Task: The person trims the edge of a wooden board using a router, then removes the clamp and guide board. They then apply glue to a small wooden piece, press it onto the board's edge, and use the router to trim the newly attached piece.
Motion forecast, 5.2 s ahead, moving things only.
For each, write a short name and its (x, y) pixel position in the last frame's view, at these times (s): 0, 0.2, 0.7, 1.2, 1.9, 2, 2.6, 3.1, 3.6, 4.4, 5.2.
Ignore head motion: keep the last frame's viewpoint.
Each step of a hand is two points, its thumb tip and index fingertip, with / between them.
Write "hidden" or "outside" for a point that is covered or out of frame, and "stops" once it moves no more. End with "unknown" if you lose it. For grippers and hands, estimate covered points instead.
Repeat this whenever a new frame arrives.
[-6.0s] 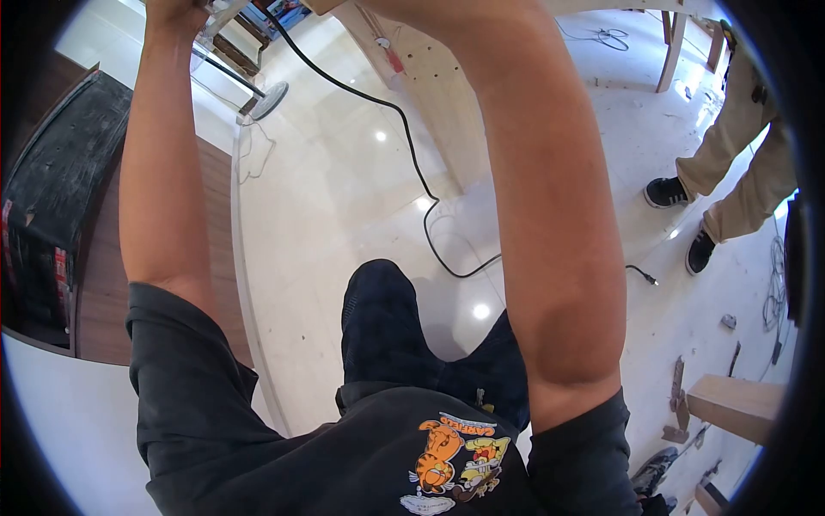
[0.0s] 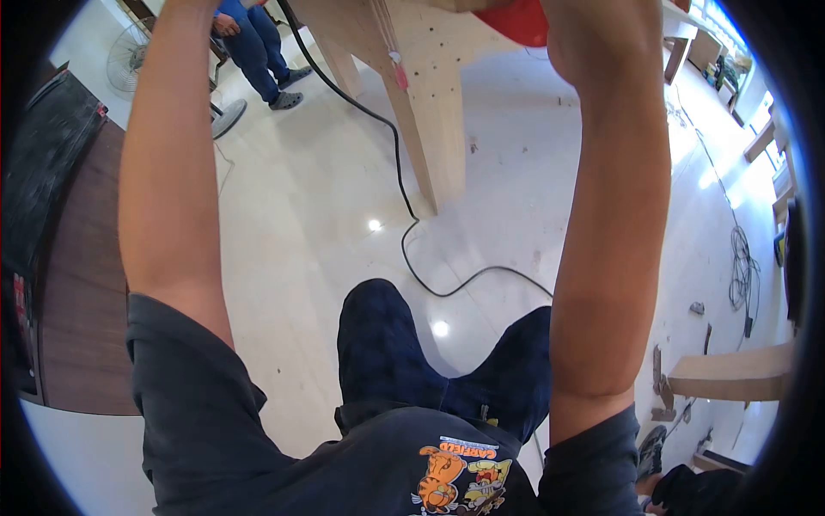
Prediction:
orange and black trim router: hidden outside outside outside outside outside (74, 95) hidden hidden hidden hidden

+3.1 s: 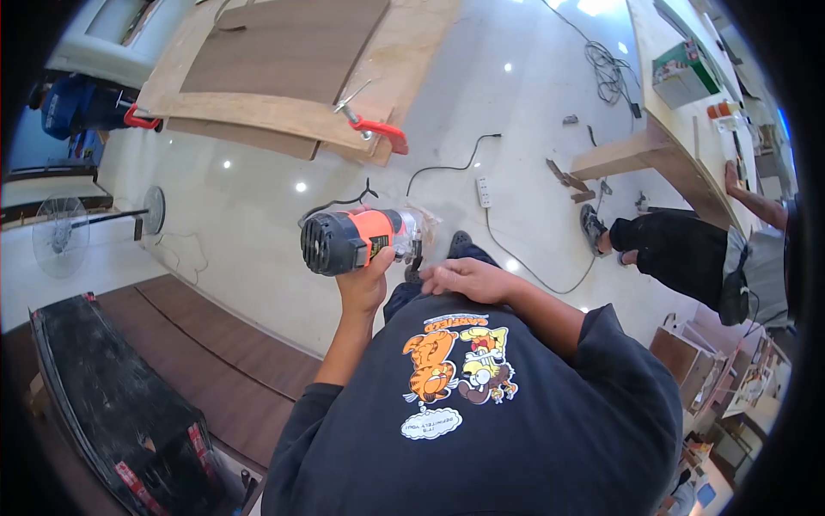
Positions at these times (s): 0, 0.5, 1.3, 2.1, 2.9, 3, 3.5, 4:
orange and black trim router: (363, 240) (502, 244) (480, 198) (465, 213) (486, 222) (490, 219) (486, 212) (492, 218)
left hand: (391, 250)/(353, 212) (511, 261)/(514, 234) (499, 237)/(479, 170) (484, 246)/(477, 187) (493, 254)/(499, 193) (496, 246)/(494, 189) (470, 203)/(494, 185) (494, 212)/(486, 198)
right hand: (434, 268)/(426, 282) (532, 192)/(486, 200) (492, 184)/(501, 150) (505, 212)/(534, 221) (528, 242)/(495, 169) (533, 235)/(498, 171) (523, 188)/(499, 161) (532, 196)/(506, 164)

